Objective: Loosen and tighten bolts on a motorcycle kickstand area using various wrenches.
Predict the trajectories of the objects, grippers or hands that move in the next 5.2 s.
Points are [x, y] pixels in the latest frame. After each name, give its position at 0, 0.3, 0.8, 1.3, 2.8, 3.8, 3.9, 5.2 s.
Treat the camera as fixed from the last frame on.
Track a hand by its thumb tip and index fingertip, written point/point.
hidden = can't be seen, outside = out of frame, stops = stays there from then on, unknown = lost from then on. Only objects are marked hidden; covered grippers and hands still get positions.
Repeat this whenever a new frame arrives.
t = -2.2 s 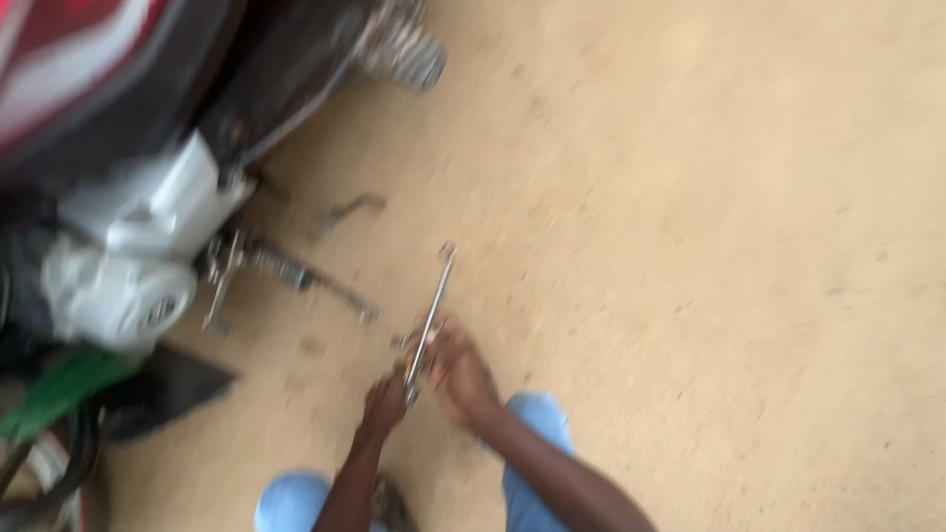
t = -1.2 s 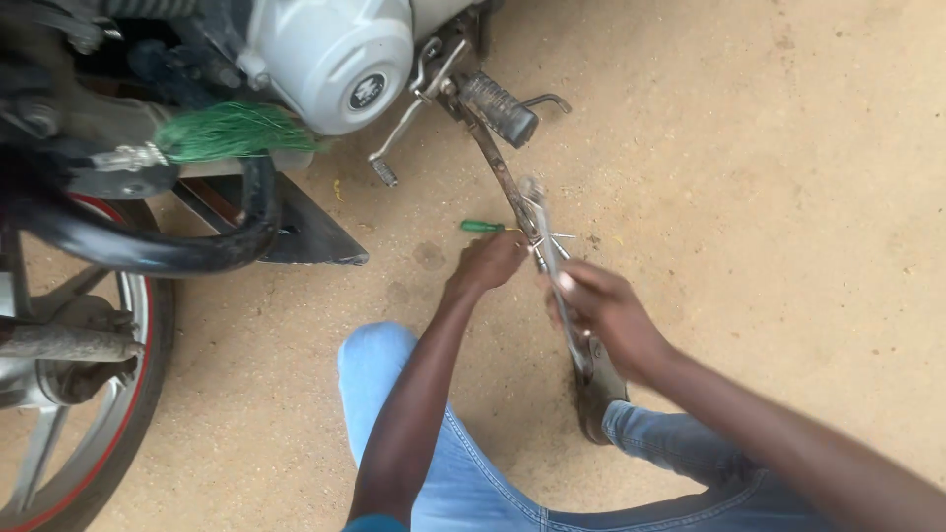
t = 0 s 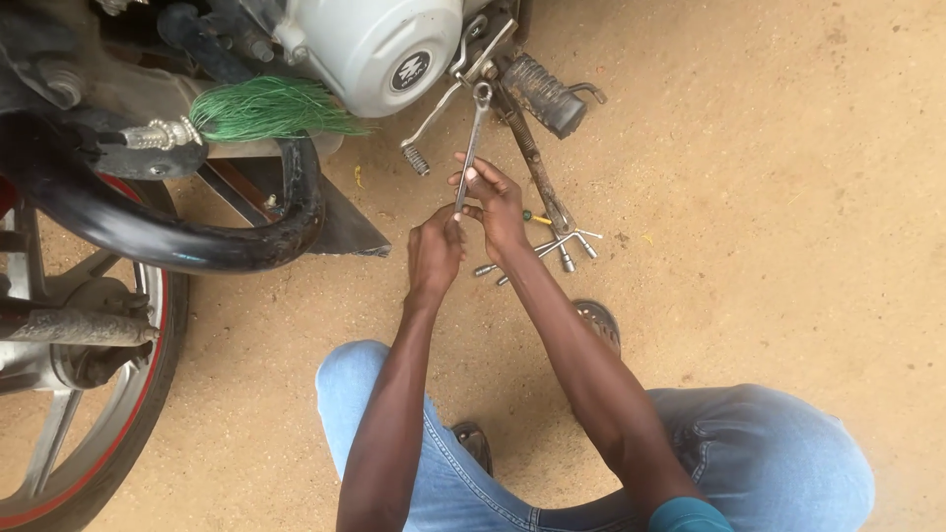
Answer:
silver offset ring wrench: [470, 155] [468, 166] [468, 158] [465, 163] [451, 149] [452, 126] [454, 120] [453, 116]
left hand: [453, 222]/[466, 213] [438, 217]/[436, 201] [435, 219]/[432, 197] [432, 222]/[426, 199] [413, 189]/[400, 177] [412, 116]/[411, 136] [419, 122]/[410, 136] [430, 142]/[418, 131]
right hand: [467, 173]/[457, 158] [467, 168]/[454, 160] [468, 161]/[451, 156] [468, 164]/[449, 157] [444, 144]/[429, 148] [503, 106]/[535, 68] [512, 113]/[533, 73] [523, 102]/[533, 59]

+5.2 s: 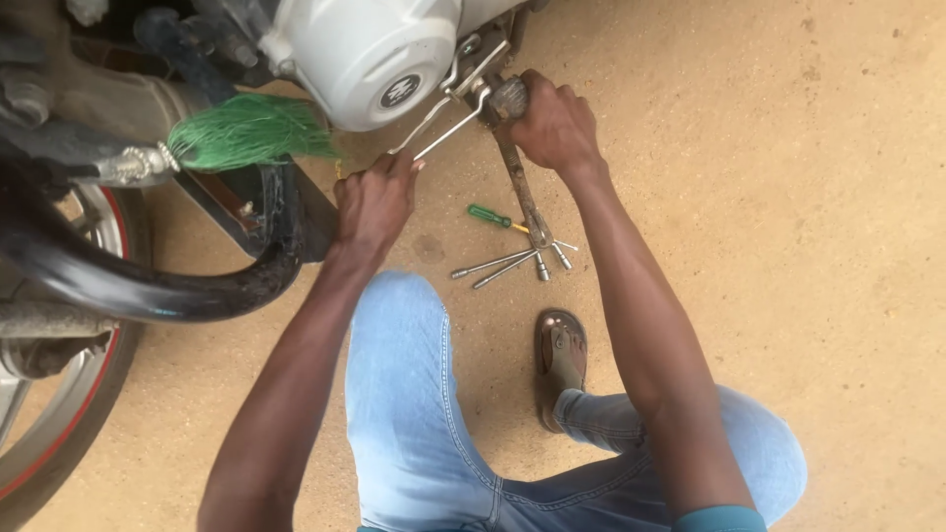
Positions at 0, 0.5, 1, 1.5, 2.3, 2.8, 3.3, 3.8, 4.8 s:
silver offset ring wrench: [440, 139] [440, 128] [441, 129] [435, 130] [429, 130] [424, 137] [421, 133] [415, 142] [416, 173]
left hand: [416, 164]/[404, 151] [414, 156]/[397, 158] [410, 153]/[397, 153] [410, 150]/[397, 150] [408, 151]/[395, 149] [399, 157]/[395, 147] [394, 156]/[386, 153] [333, 170]/[312, 170] [347, 184]/[354, 167]
right hand: [511, 131]/[523, 88] [504, 127]/[520, 85] [502, 125]/[519, 82] [478, 110]/[507, 58] [476, 95]/[487, 70] [473, 100]/[479, 73] [481, 92]/[482, 75] [307, 223]/[302, 199] [423, 179]/[431, 161]

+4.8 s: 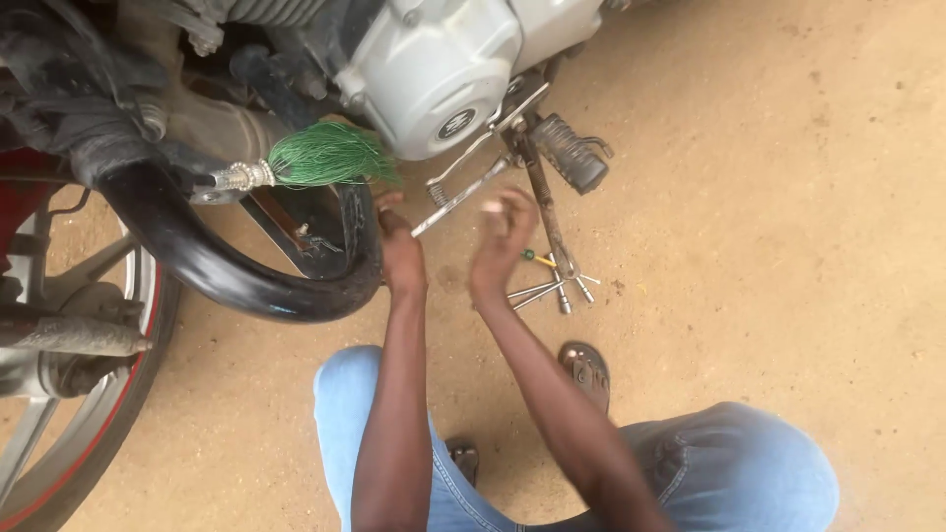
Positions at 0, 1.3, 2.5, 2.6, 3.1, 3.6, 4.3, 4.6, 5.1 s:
silver offset ring wrench: [457, 199] [502, 170] [497, 165] [499, 160] [492, 179] [498, 178] [499, 173] hidden hidden
left hand: [390, 206]/[398, 190] [492, 230]/[479, 195] [483, 185]/[481, 181] [481, 189]/[481, 176] [485, 204]/[480, 185] [509, 180]/[501, 157] [504, 170]/[507, 167] [511, 159]/[527, 165] [490, 187]/[490, 206]
right hand: [476, 206]/[483, 190] [506, 166]/[503, 149] [527, 172]/[527, 166] [571, 179]/[568, 177] [560, 148]/[559, 132] [562, 139]/[568, 124] [550, 143]/[556, 132] [552, 144]/[557, 127] [546, 142]/[550, 133]

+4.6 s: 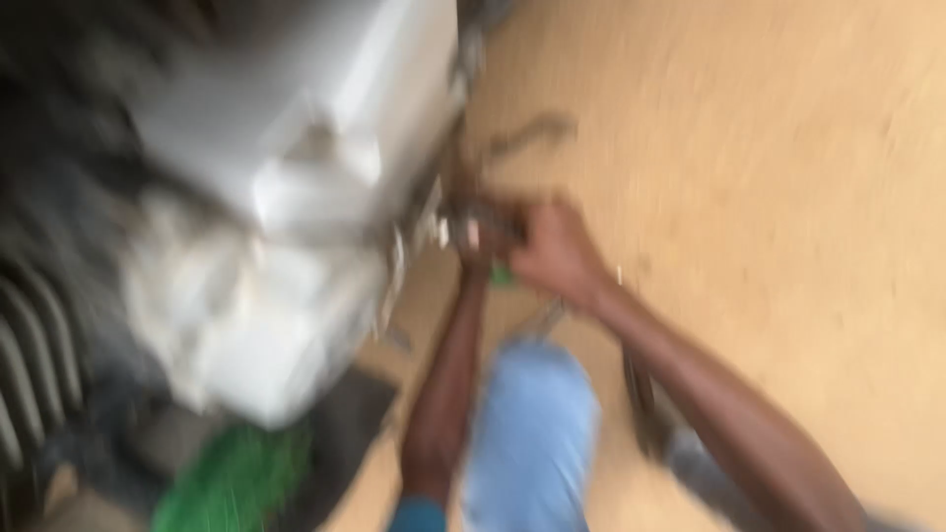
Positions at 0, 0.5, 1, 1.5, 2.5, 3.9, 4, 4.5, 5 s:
silver offset ring wrench: hidden hidden hidden [465, 231] [448, 333] [426, 321] stops
left hand: [460, 209]/[484, 186] [458, 233]/[471, 235] [454, 240]/[468, 203] [461, 234]/[472, 215] [431, 380]/[427, 349] [403, 386]/[395, 351] [410, 386]/[398, 353] [406, 389]/[398, 352] [401, 403]/[398, 368]
right hand: [488, 226]/[485, 187] [479, 232]/[481, 197] [478, 237]/[475, 201] [473, 231]/[472, 192] [475, 328]/[472, 305] [436, 291]/[416, 273] [438, 290]/[417, 274] [440, 285]/[422, 264] [440, 287]/[421, 265]

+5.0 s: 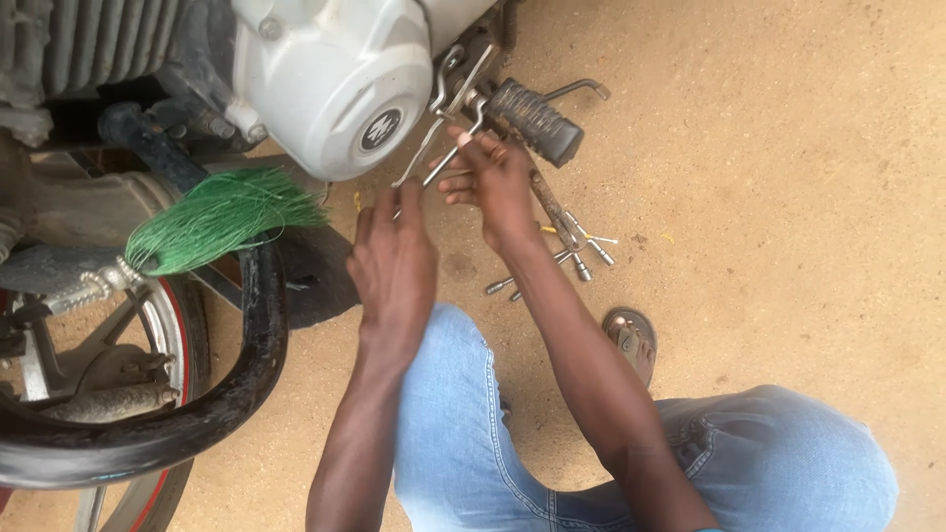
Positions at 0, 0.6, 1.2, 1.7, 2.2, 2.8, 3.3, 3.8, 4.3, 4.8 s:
silver offset ring wrench: [442, 164] [439, 170] [425, 165] [427, 162] [430, 164] [444, 168] [479, 143] [467, 176] [453, 182] [452, 174]
left hand: [402, 227]/[410, 190] [417, 243]/[417, 205] [376, 220]/[397, 201] [386, 219]/[394, 211] [398, 220]/[400, 231] [421, 219]/[430, 227] [479, 177]/[483, 180] [440, 231]/[444, 214] [432, 244]/[427, 214] [425, 237]/[423, 207]
right hand: [463, 139]/[450, 127] [458, 145]/[452, 128] [409, 169]/[408, 163] [415, 167]/[411, 166] [422, 166]/[426, 163] [444, 170]/[445, 159] [487, 147]/[489, 138] [464, 174]/[459, 173] [455, 167]/[445, 168] [453, 159]/[442, 159]

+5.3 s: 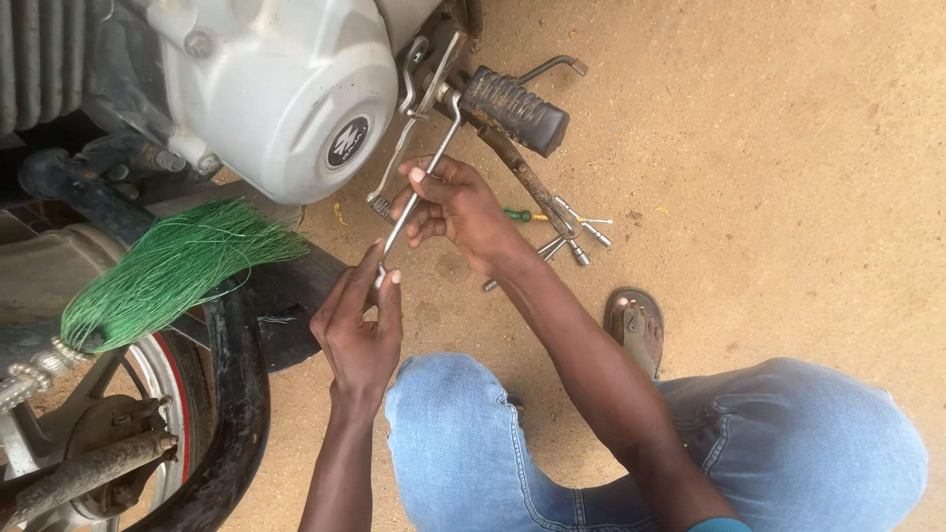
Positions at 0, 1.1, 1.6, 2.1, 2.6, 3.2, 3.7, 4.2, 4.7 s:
silver offset ring wrench: [417, 189] [422, 190] [410, 199] [412, 191] [412, 205] [417, 251] [427, 85] [468, 9] [452, 10]
left hand: [392, 276]/[376, 240] [400, 278]/[392, 267] [383, 270]/[373, 266] [372, 263]/[363, 252] [382, 271]/[374, 266] [409, 303]/[378, 284] [418, 193]/[387, 146] [432, 123]/[426, 108] [433, 118]/[427, 105]
right hand: [418, 172]/[404, 172] [417, 183]/[413, 191] [413, 171]/[403, 185] [406, 171]/[398, 182] [393, 198]/[410, 198] [444, 200]/[429, 236] [419, 112]/[418, 108] [459, 64]/[438, 55] [459, 58]/[433, 44]

